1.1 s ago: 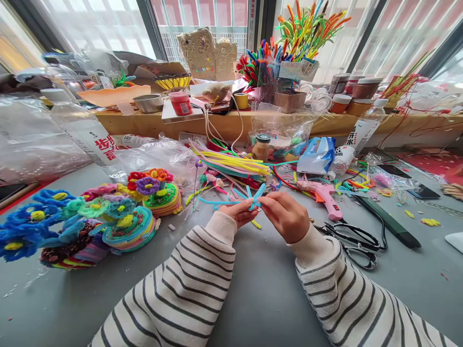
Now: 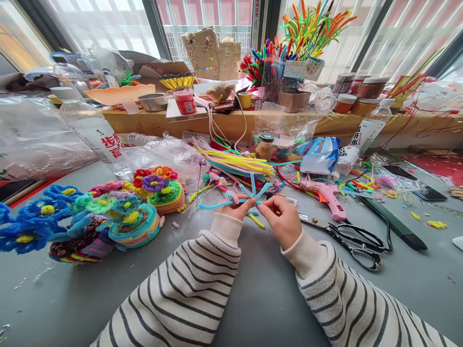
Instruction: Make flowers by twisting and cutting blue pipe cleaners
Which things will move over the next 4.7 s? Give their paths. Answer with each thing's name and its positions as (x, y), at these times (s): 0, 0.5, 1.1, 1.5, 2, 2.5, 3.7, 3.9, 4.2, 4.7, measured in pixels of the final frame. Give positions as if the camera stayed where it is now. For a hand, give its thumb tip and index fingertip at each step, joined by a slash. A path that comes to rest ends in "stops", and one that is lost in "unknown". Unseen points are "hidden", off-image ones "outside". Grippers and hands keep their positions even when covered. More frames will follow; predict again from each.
right hand: (259, 206)/(264, 212) (258, 207)/(258, 210) (265, 207)/(259, 204) (259, 205)/(262, 210) (259, 203)/(260, 208) (260, 202)/(259, 206) (261, 199)/(261, 204) (262, 199)/(263, 207) (262, 199)/(267, 211) (261, 200)/(265, 214)

